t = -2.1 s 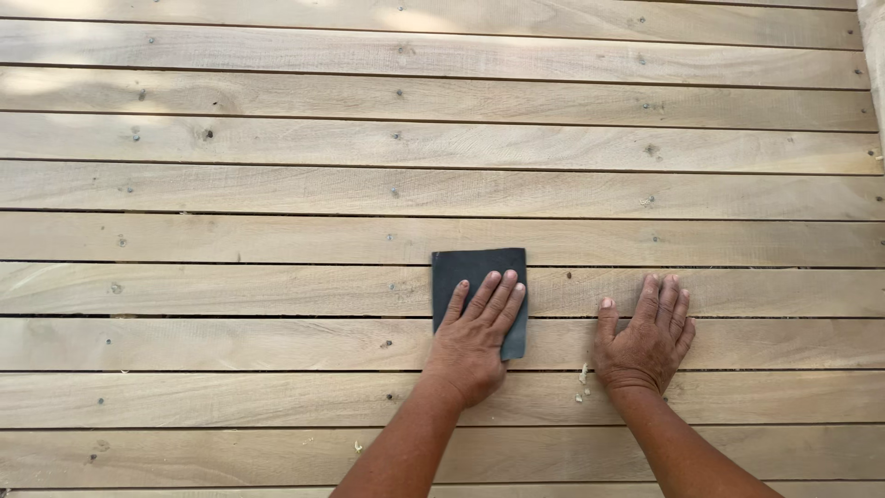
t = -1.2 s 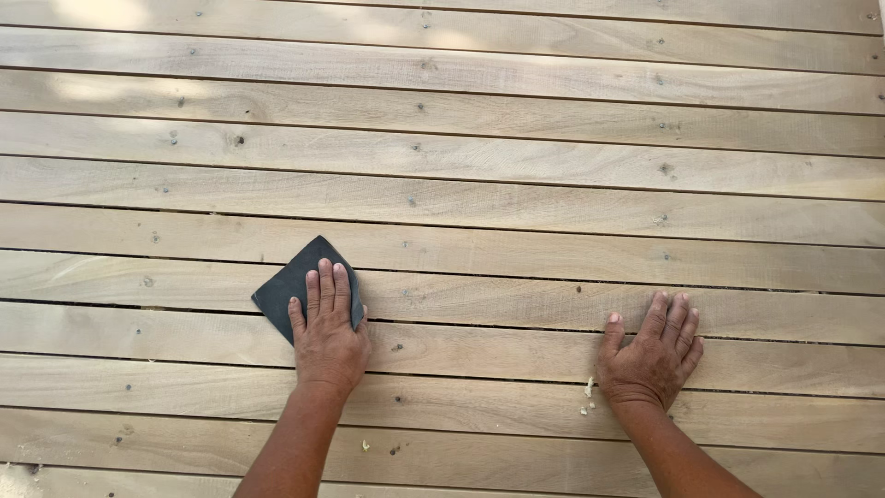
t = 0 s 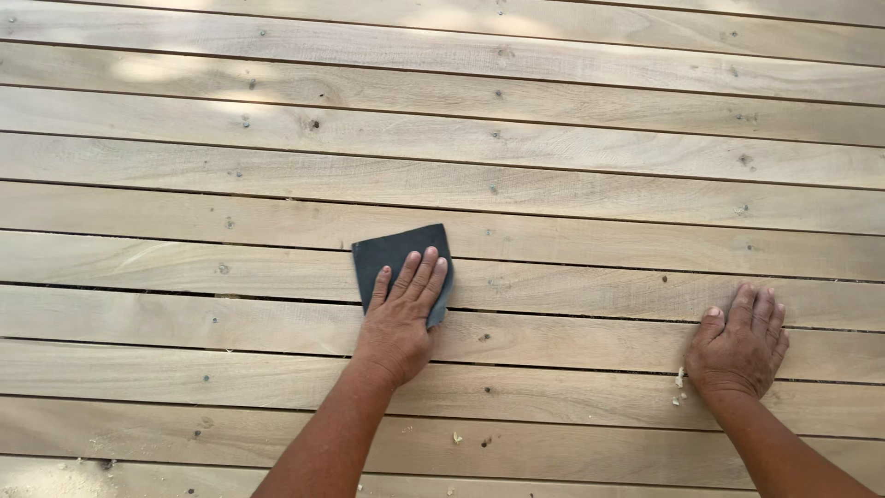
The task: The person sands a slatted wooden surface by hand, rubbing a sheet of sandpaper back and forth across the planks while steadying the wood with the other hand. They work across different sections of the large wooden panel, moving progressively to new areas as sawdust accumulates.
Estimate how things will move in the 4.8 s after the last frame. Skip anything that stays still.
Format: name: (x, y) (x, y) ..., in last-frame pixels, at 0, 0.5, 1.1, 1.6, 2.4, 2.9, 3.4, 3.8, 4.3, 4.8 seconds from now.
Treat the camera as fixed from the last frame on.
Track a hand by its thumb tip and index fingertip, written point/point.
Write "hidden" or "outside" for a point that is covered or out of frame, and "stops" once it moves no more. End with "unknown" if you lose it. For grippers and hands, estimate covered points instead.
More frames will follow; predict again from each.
dark gray sandpaper sheet: (402, 275) (353, 284) (278, 220) (123, 203) (322, 231) (160, 207) (51, 237) (298, 283) (319, 297) (162, 249)
left hand: (440, 316)/(444, 266) (382, 324)/(380, 262) (328, 255)/(306, 199) (192, 208)/(141, 162) (342, 267)/(336, 211) (227, 231)/(182, 179) (133, 232)/(82, 196) (320, 327)/(334, 265) (342, 328)/(335, 263) (234, 260)/(190, 216)
right hand: (711, 307)/(755, 281) (486, 247)/(516, 221) (409, 234)/(446, 203) (410, 236)/(446, 202) (410, 237)/(446, 204) (412, 238)/(447, 205) (412, 234)/(444, 203) (414, 233)/(445, 202) (414, 235)/(446, 202) (419, 244)/(442, 205)

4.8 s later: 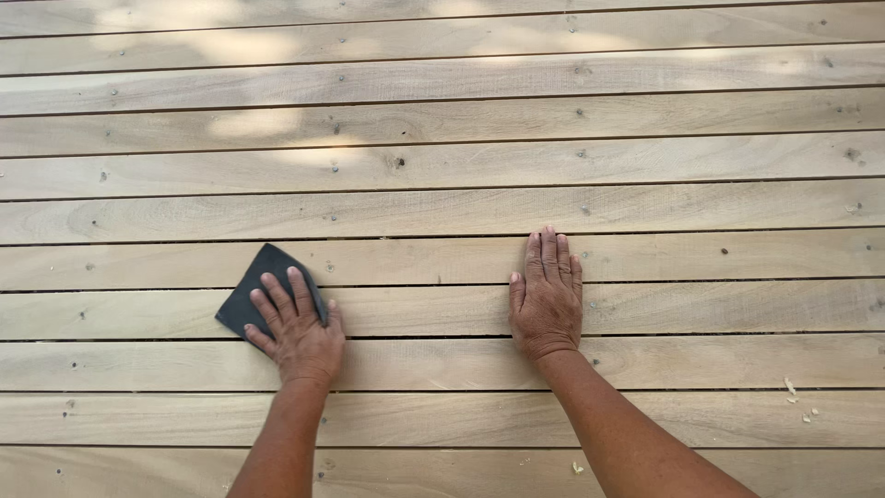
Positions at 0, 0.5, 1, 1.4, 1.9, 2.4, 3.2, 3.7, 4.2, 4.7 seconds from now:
dark gray sandpaper sheet: (272, 297) (470, 305) (643, 263) (754, 286) (658, 300) (546, 314) (670, 312) (674, 317) (654, 313) (778, 254)
left hand: (335, 301)/(293, 263) (509, 333)/(493, 283) (672, 305)/(679, 251) (788, 318)/(769, 261) (706, 322)/(679, 269) (603, 322)/(567, 279) (717, 344)/(692, 292) (725, 323)/(684, 283) (702, 296)/(659, 265) (827, 283)/(806, 235)
right hand: (515, 272)/(535, 232) (768, 300)/(809, 263) (822, 317)/(870, 288) (816, 316)/(863, 280) (868, 312)/outside (858, 309)/outside (839, 310)/outside outside outside outside

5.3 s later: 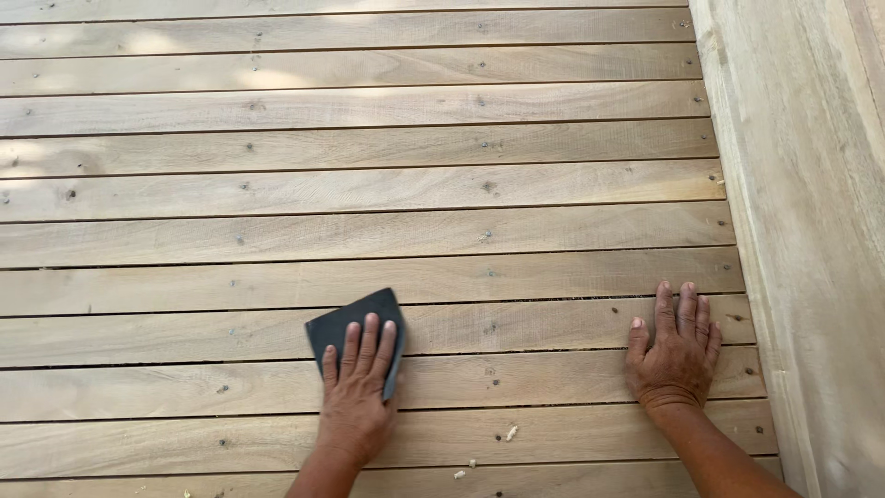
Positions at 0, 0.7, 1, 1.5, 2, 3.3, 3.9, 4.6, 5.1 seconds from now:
dark gray sandpaper sheet: (357, 343) (337, 295) (434, 305) (515, 319) (600, 291) (655, 265) (613, 253) (488, 265) (610, 244)
left hand: (396, 370)/(388, 319) (383, 311)/(363, 272) (443, 307)/(443, 305) (460, 289)/(457, 277) (452, 318)/(412, 277) (436, 316)/(411, 276) (432, 316)/(411, 275) (432, 315)/(402, 279) (432, 316)/(402, 278)
right hand: (638, 320)/(667, 281) (639, 319)/(667, 282) (633, 311)/(670, 277) (574, 307)/(552, 299) (573, 348)/(586, 285) (604, 276)/(617, 246) (571, 272)/(575, 240) (466, 300)/(460, 267) (571, 263)/(576, 228)

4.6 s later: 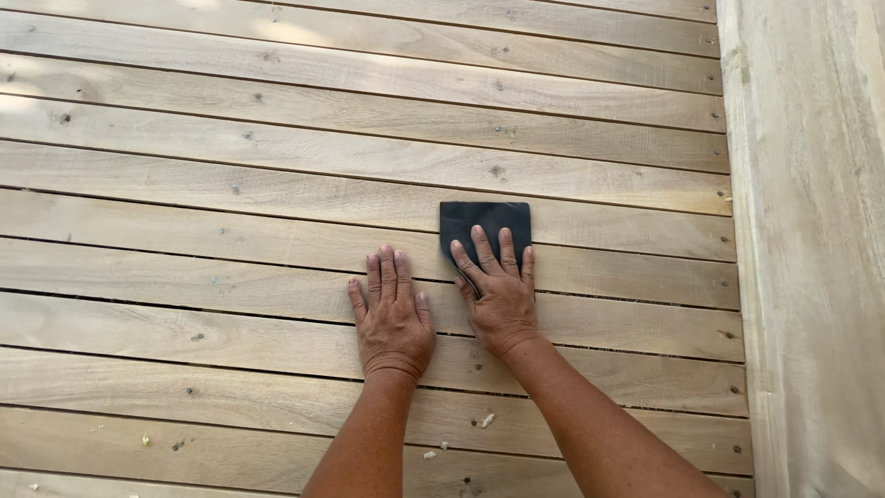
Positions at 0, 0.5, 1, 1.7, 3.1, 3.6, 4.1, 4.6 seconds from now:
dark gray sandpaper sheet: (485, 250) (611, 245) (688, 281) (534, 364) (664, 299) (695, 299) (697, 278) (659, 278)
right hand: (458, 282)/(456, 249) (569, 259)/(579, 224) (641, 288)/(652, 257) (517, 395)/(501, 350) (632, 327)/(628, 293) (668, 331)/(661, 298) (668, 309)/(661, 278) (626, 306)/(622, 276)

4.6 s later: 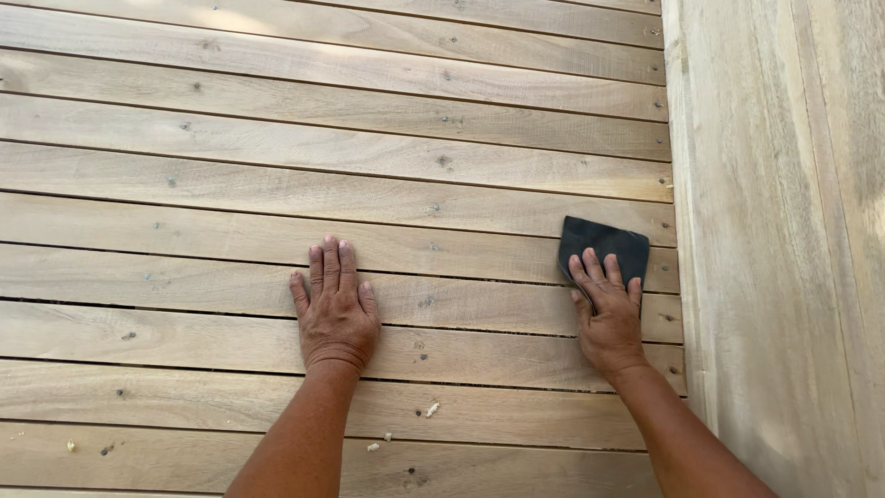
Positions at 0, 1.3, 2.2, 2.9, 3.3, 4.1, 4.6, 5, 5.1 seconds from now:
dark gray sandpaper sheet: (603, 264) (428, 347) (362, 284) (418, 323) (398, 371) (643, 430) (620, 441) (493, 465) (630, 455)
left hand: (365, 282)/(341, 240) (331, 312)/(347, 266) (287, 325)/(292, 274) (264, 324)/(244, 281) (268, 321)/(248, 279) (274, 333)/(246, 290) (301, 388)/(273, 342) (319, 394)/(274, 353) (315, 395)/(272, 352)
right hand: (573, 293)/(569, 263) (406, 387)/(393, 342) (346, 324)/(332, 276) (395, 350)/(388, 311) (387, 415)/(368, 367) (591, 436)/(601, 401) (576, 464)/(575, 423) outside/(476, 455) (590, 478)/(589, 437)

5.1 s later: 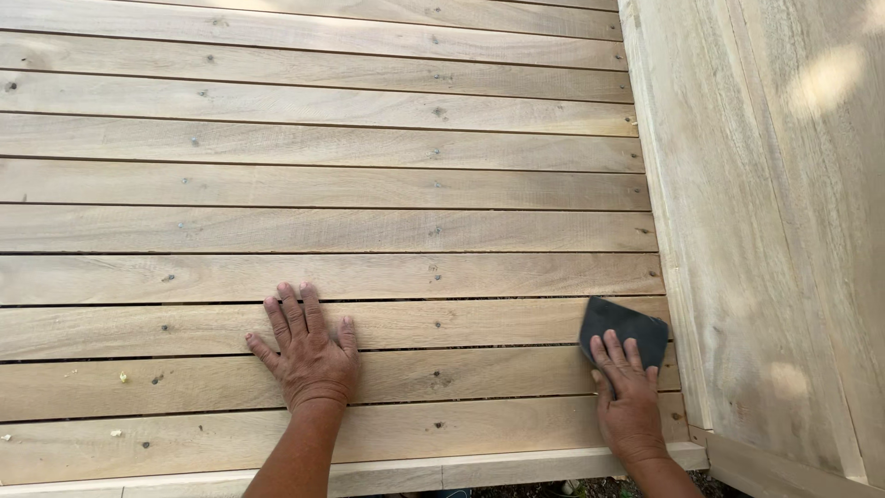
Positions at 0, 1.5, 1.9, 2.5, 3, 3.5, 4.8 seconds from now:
dark gray sandpaper sheet: (624, 343) (375, 320) (418, 311) (303, 264) (253, 286) (201, 316) (196, 283)
left hand: (345, 319)/(303, 284) (293, 337)/(276, 290) (220, 328)/(193, 286) (212, 326)/(193, 283) (112, 308)/(71, 268) (104, 307)/(76, 267) (101, 306)/(70, 267)
right hand: (592, 369)/(587, 335) (380, 362)/(350, 320) (378, 329)/(389, 292) (289, 306)/(271, 263) (252, 325)/(218, 282) (207, 360)/(160, 318) (186, 322)/(161, 280)

